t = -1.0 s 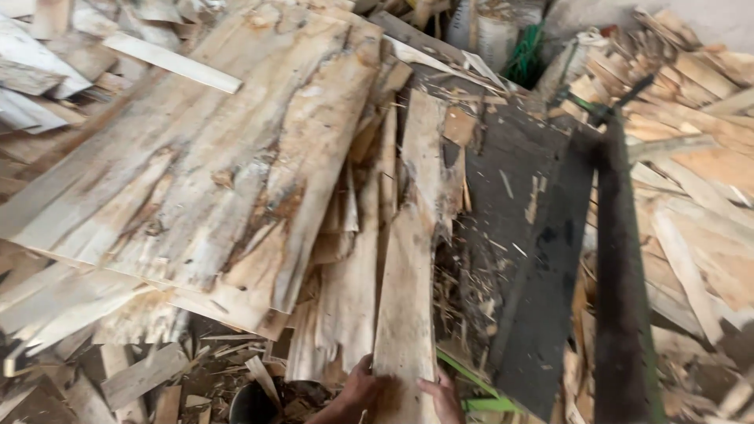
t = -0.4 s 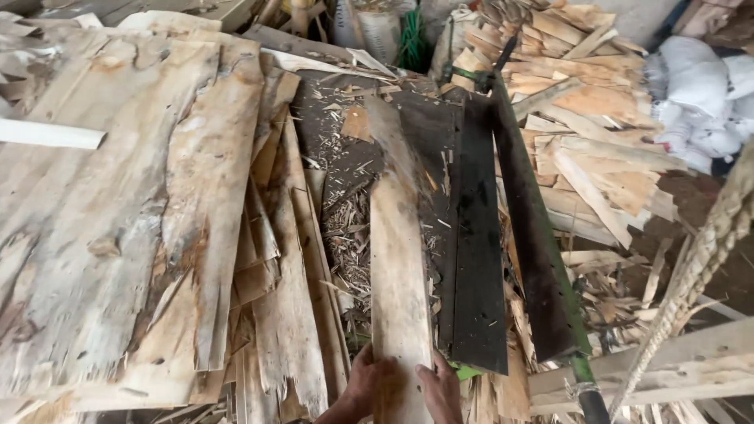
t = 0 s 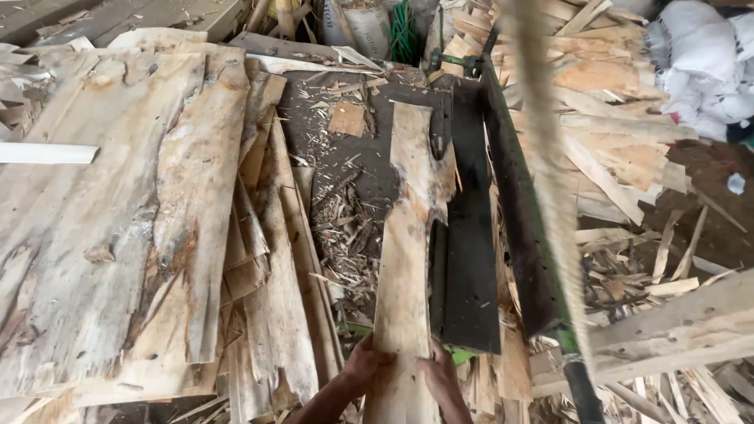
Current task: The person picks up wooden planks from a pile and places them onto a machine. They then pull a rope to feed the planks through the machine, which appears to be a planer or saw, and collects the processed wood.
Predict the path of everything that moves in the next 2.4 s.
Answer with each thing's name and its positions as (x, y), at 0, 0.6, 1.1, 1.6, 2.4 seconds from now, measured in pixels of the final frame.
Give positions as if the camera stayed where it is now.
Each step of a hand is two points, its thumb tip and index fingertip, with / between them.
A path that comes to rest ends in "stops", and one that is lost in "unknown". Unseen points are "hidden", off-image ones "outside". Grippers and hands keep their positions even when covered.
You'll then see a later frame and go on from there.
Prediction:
long narrow wood veneer strip: (408, 259) (449, 245) (460, 245) (463, 257) (463, 247)
green cutter blade lever with black handle: (528, 230) (528, 230) (528, 230) (524, 193) (505, 209)
left hand: (392, 355)/(391, 333) (438, 396)/(433, 368) (453, 373)/(431, 338) (463, 398)/(444, 363) (465, 378)/(454, 347)
right hand: (416, 360)/(432, 337) (463, 382)/(464, 360) (576, 362)/(558, 355) (563, 370)/(560, 342) (529, 376)/(533, 358)

